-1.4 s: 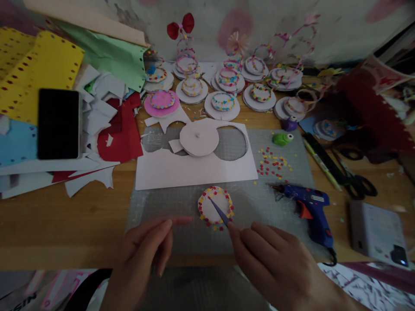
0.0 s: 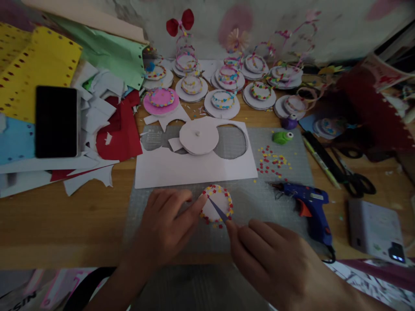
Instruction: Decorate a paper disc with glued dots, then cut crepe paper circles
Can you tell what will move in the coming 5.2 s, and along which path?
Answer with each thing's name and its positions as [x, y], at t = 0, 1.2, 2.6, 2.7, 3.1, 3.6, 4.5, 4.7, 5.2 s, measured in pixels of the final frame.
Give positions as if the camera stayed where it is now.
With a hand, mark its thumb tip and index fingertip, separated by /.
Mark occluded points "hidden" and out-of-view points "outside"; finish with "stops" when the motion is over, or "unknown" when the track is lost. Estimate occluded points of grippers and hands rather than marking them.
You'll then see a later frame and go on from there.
purple tweezers: [220, 213] [222, 211] [218, 161] [215, 162] [213, 165] [211, 167] [209, 167] [209, 165] [212, 165]
left hand: [192, 211]/[206, 199] [182, 213]/[198, 199] [157, 215]/[160, 201] stops
right hand: [239, 252]/[226, 243] [249, 242]/[233, 233] [218, 152]/[216, 157] [212, 153]/[213, 160] [209, 155]/[210, 163] [205, 158]/[207, 165] [204, 159]/[206, 166] [205, 156]/[207, 164] [212, 153]/[209, 160]

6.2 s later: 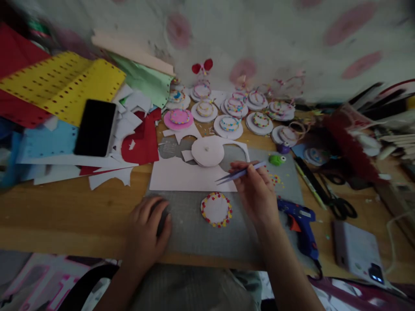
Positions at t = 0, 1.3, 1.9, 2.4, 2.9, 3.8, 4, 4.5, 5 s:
paper disc with red and yellow dotted spiral: [216, 209] [212, 209] [240, 216] [248, 216] [206, 217] stops
purple tweezers: [241, 173] hidden hidden hidden hidden hidden [228, 208] stops
plain white paper disc: [207, 150] [207, 150] [207, 150] [210, 222] [200, 225] [205, 224] stops
left hand: [167, 215]/[170, 203] [162, 217]/[166, 208] [211, 164]/[205, 136] [206, 250]/[214, 198] [192, 247]/[191, 210] [192, 242]/[204, 218] [192, 241]/[205, 217] [177, 238]/[184, 239] [198, 248]/[201, 236]
right hand: [249, 166]/[244, 167] [214, 225]/[225, 206] [239, 227]/[249, 210] [241, 231]/[253, 208] [211, 232]/[213, 207] [219, 218]/[220, 206] [215, 213]/[222, 222] [214, 211]/[219, 218] [214, 212]/[221, 218]

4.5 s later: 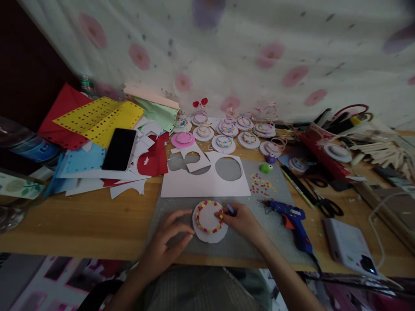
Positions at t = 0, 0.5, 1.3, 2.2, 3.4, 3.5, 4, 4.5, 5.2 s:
paper disc with red and yellow dotted spiral: [209, 217] [210, 216] [209, 216] [212, 195] [177, 205] [178, 204] [176, 200] [179, 201] [187, 208]
purple tweezers: [231, 210] [231, 210] [231, 210] [240, 207] [243, 218] stops
blue hot glue gun: [291, 215] [291, 215] [291, 215] [291, 215] [288, 212] [287, 211] [394, 241] [395, 241] [388, 238]
left hand: [187, 234]/[193, 235] [205, 238]/[207, 232] [119, 230]/[114, 227] [216, 208]/[208, 180] [166, 204]/[174, 186] [169, 203]/[177, 185] [165, 195]/[177, 187] [171, 199]/[179, 185] [185, 211]/[189, 201]
right hand: [217, 213]/[222, 220] [217, 213]/[224, 220] [218, 214]/[224, 220] [222, 193]/[234, 199] [284, 222]/[296, 217] [283, 221]/[292, 216] [396, 255]/[390, 250] [395, 246]/[400, 248] [384, 237]/[384, 228]

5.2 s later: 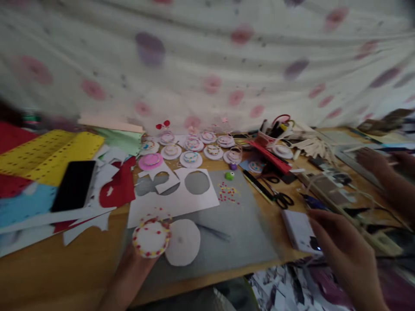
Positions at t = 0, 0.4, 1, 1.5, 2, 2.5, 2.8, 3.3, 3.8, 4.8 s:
paper disc with red and yellow dotted spiral: [151, 238] [153, 279] [155, 293] [156, 292] [156, 293] [158, 285] [151, 275] [176, 252] [181, 236] [179, 241]
left hand: [147, 243]/[155, 229] outside/[139, 246] outside/[150, 250] outside/[158, 248] outside/[172, 254] outside/[163, 249] outside/[139, 247] [187, 288]/[168, 232] [185, 261]/[174, 221] [184, 259]/[177, 226]
right hand: [310, 221]/[310, 213] [186, 305]/[173, 233] outside/[156, 257] outside/[162, 258] outside/[166, 277] outside/[164, 248] [180, 309]/[170, 218] [187, 272]/[175, 231] [186, 254]/[177, 227] [184, 254]/[179, 232]

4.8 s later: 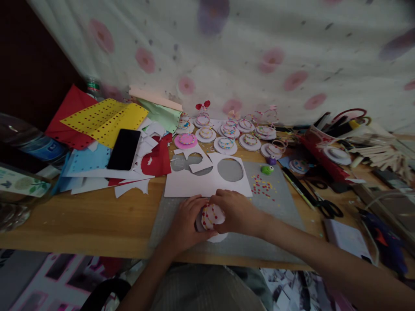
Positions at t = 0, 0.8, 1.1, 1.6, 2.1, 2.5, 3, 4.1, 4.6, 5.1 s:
paper disc with red and yellow dotted spiral: [211, 217] [214, 218] [216, 222] [216, 224] [215, 220] [211, 224] [213, 226] [214, 222] [208, 220] [209, 228]
left hand: [215, 233]/[210, 203] [216, 235]/[210, 203] [220, 250]/[213, 202] [217, 241]/[217, 208] [215, 237]/[213, 207] [212, 235]/[214, 209] [216, 237]/[215, 211] [222, 253]/[208, 200] [218, 242]/[206, 196] [214, 244]/[214, 207]
right hand: [216, 229]/[212, 209] [239, 213]/[236, 207] [226, 220]/[227, 223] [225, 216]/[226, 220] [219, 218]/[218, 207] [211, 230]/[208, 215] [223, 237]/[216, 228] [219, 219]/[218, 208] [220, 206]/[219, 206] [226, 235]/[215, 218]

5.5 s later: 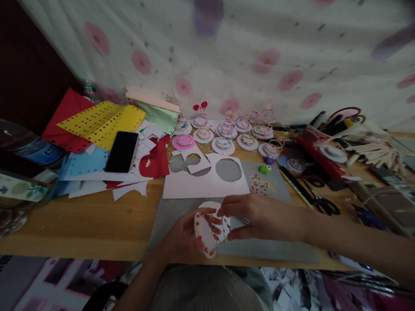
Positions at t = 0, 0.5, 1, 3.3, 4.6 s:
paper disc with red and yellow dotted spiral: [206, 233] [204, 232] [217, 220] [213, 219] [213, 219]
clear water bottle with blue cap and label: [30, 145] [30, 145] [30, 145] [19, 145] hidden
left hand: [208, 245]/[213, 214] [201, 237]/[213, 216] [222, 258]/[211, 199] [18, 127]/outside unknown
right hand: [229, 239]/[216, 226] [230, 235]/[229, 227] [228, 220]/[228, 210] [300, 203]/[294, 212] [265, 281]/[233, 259]

